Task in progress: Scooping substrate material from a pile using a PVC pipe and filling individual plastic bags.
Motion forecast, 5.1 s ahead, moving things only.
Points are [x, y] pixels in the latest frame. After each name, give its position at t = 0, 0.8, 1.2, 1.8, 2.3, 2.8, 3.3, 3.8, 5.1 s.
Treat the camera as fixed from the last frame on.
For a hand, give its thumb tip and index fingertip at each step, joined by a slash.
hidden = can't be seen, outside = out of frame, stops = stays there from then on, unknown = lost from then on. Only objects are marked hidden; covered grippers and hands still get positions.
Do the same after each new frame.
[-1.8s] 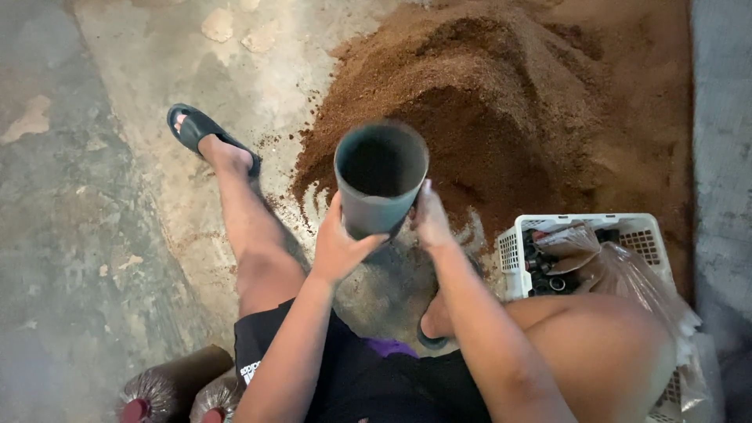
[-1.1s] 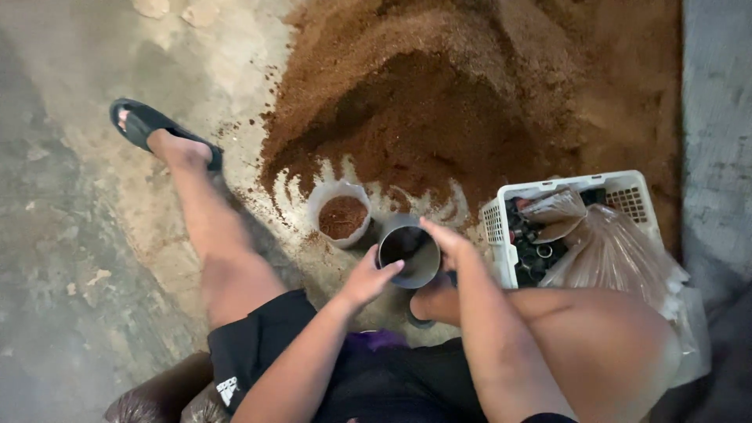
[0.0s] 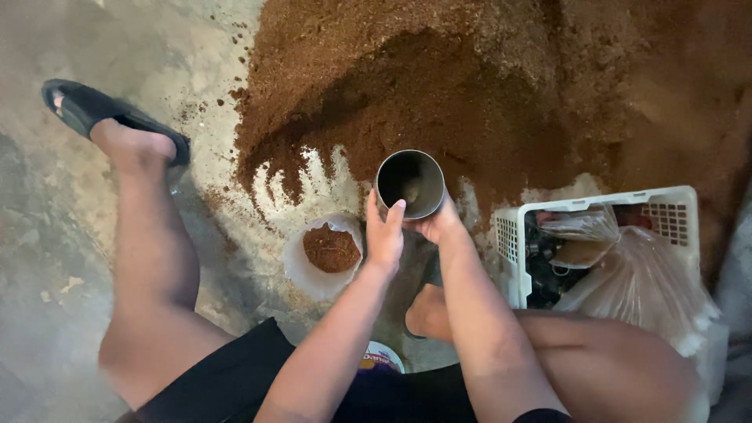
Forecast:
gray PVC pipe: [410, 188] [397, 176] stops
clear plastic bag of substrate: [325, 255] [333, 247] [331, 244] [306, 231] [296, 235] [5, 288] [291, 217] [284, 229] [308, 216]
left hand: [404, 202]/[373, 190] [345, 260]/[314, 197] [340, 237]/[350, 207] [349, 248]/[349, 232] [332, 235]/[341, 235] [240, 217]/[280, 210] [294, 216]/[304, 219] [273, 214]/[313, 216] [320, 219]/[328, 213]
right hand: [437, 173]/[412, 185] [353, 263]/[359, 186] [352, 243]/[341, 208] [323, 226]/[330, 188] [328, 212]/[326, 197] [268, 188]/[247, 187] [323, 211]/[309, 178] [313, 246]/[333, 176] [341, 228]/[324, 186]

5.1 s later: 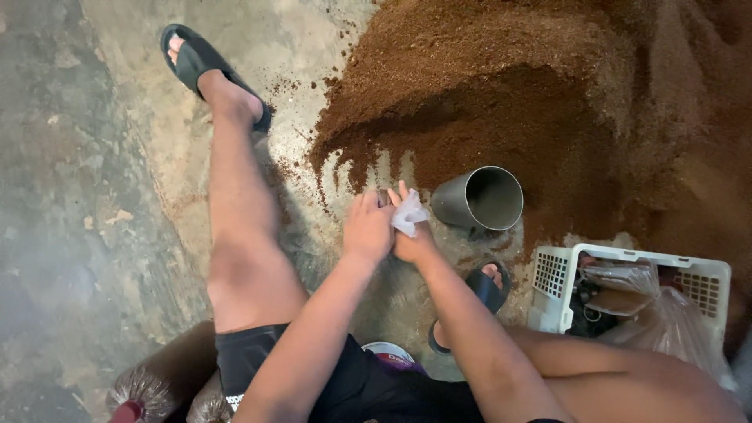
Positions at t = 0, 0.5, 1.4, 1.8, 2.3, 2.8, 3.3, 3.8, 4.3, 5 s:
clear plastic bag of substrate: [399, 211] [383, 213] [417, 167] [389, 186] [386, 192] [403, 147] [380, 188] [387, 203] [394, 207] [392, 198]
left hand: [388, 219]/[394, 216] [392, 228]/[394, 219] [318, 135]/[340, 136] [338, 167]/[353, 171] [343, 184]/[354, 189] [331, 185]/[347, 189] [358, 186]/[373, 201] [346, 179]/[357, 188] [375, 219]/[378, 204] [392, 212]/[393, 207]
right hand: [395, 234]/[390, 191] [383, 215]/[380, 184] [426, 155]/[470, 96] [438, 163]/[421, 145] [390, 191]/[380, 179] [450, 114]/[436, 89] [386, 193]/[392, 167] [363, 222]/[409, 187] [384, 235]/[414, 194] [391, 212]/[387, 177]

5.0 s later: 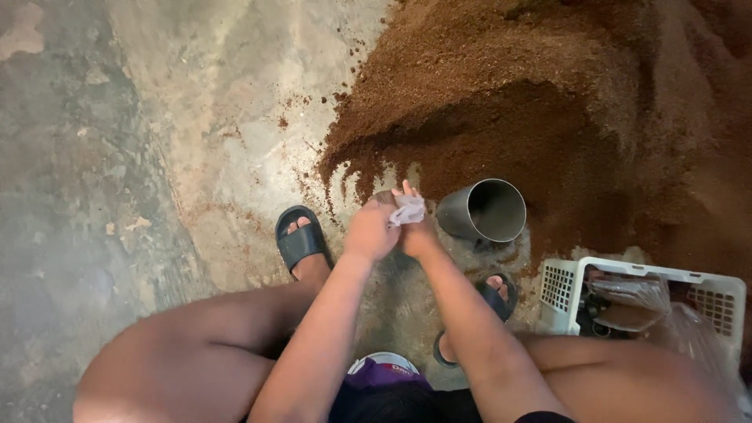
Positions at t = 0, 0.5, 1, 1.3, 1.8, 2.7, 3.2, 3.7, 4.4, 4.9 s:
clear plastic bag of substrate: [397, 209] [395, 214] [397, 214] [393, 177] [391, 207] [397, 172] [379, 217] [392, 210] stops
left hand: [396, 225]/[398, 219] [411, 233]/[405, 229] [360, 204]/[376, 206] [311, 189]/[333, 187] [336, 200]/[359, 205] [334, 204]/[351, 209] [343, 200]/[357, 207] [356, 204]/[371, 205] [386, 221]/[388, 200] [399, 228]/[400, 219]
right hand: [395, 223]/[392, 188] [369, 220]/[386, 194] [383, 212]/[394, 193] [389, 176]/[435, 117] [387, 213]/[400, 177] [429, 142]/[417, 124] [394, 214]/[392, 179] [375, 238]/[402, 213] [381, 238]/[398, 188] [394, 220]/[390, 193]

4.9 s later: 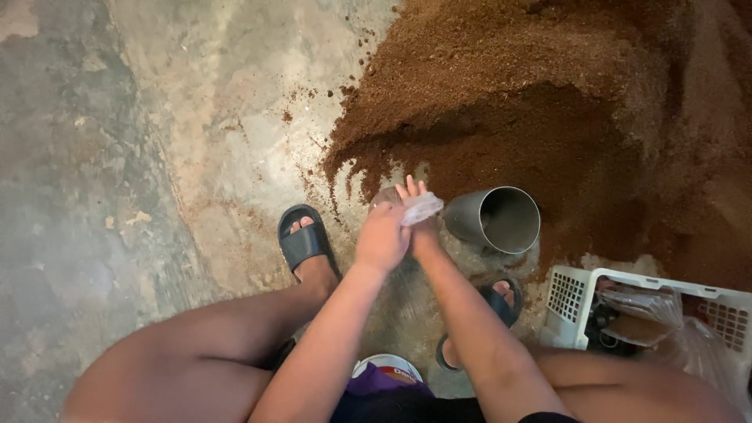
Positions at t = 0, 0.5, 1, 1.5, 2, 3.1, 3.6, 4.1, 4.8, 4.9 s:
clear plastic bag of substrate: [402, 207] [398, 212] [402, 211] [421, 185] [392, 208] [383, 176] [395, 185] [403, 200] [414, 199] [413, 198]
left hand: [406, 225]/[407, 216] [412, 237]/[412, 232] [381, 203]/[395, 215] [326, 196]/[352, 194] [350, 202]/[367, 207] [352, 196]/[368, 197] [379, 191]/[382, 197] [394, 201]/[392, 198] [415, 208]/[383, 183] [404, 212]/[380, 180]
right hand: [399, 214]/[396, 187] [369, 228]/[395, 190] [393, 205]/[392, 190] [433, 176]/[427, 156] [391, 218]/[403, 171] [390, 203]/[399, 173] [379, 211]/[396, 182] [413, 205]/[418, 187] [447, 223]/[428, 208] [440, 227]/[426, 206]

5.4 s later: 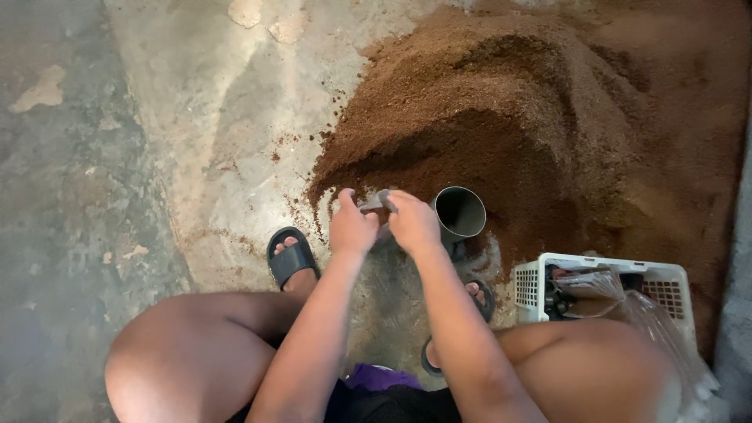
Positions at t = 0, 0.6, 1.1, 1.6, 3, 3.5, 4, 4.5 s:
gray PVC pipe: [458, 214] [458, 214] [458, 214] [460, 210] [477, 286] [444, 310] [451, 283] [458, 279]
clear plastic bag of substrate: [377, 211] [379, 210] [379, 230] [386, 243] [405, 265] stops
left hand: [369, 213]/[348, 194] [369, 216]/[369, 209] [372, 253]/[364, 209] [384, 260]/[367, 222] [494, 275]/[464, 253] [445, 288]/[427, 285] [457, 264]/[436, 264] [465, 265]/[441, 262]
right hand: [394, 215]/[389, 200] [395, 216]/[388, 205] [397, 251]/[402, 202] [421, 234]/[430, 218] [487, 283]/[508, 271] [436, 297]/[463, 290] [447, 269]/[473, 268] [453, 257]/[483, 258]

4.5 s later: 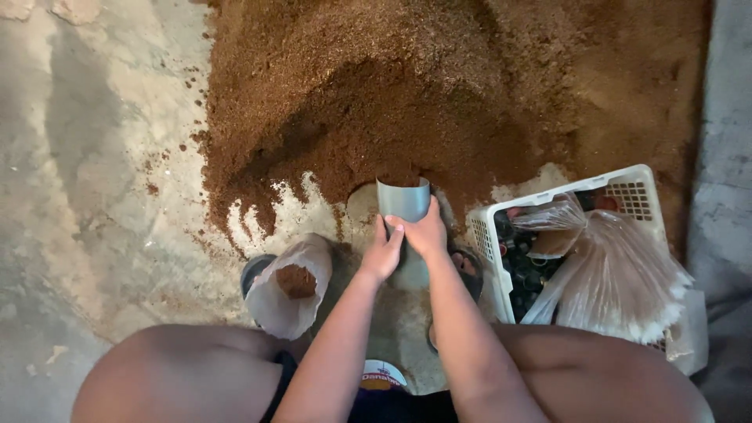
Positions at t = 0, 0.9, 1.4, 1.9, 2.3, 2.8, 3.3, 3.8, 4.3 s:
gray PVC pipe: [405, 230] [369, 238] [366, 282] [365, 255] [362, 241] [372, 258] [403, 236] [372, 246] [358, 222]
clear plastic bag of substrate: [290, 289] [293, 284] [281, 276] [277, 284] [274, 287] [283, 309] [283, 291] stops
left hand: [401, 224]/[380, 220] [273, 293]/[266, 274] [266, 300]/[260, 238] [266, 299]/[259, 239] [269, 290]/[266, 248] [259, 265]/[265, 269] [398, 222]/[374, 214] [359, 231]/[343, 229] [348, 214]/[333, 209]
right hand: [386, 216]/[428, 197] [338, 285]/[353, 187] [336, 360]/[284, 269] [344, 336]/[267, 273] [341, 313]/[261, 272] [326, 336]/[271, 251] [397, 222]/[427, 188] [358, 235]/[379, 211] [345, 213]/[370, 194]

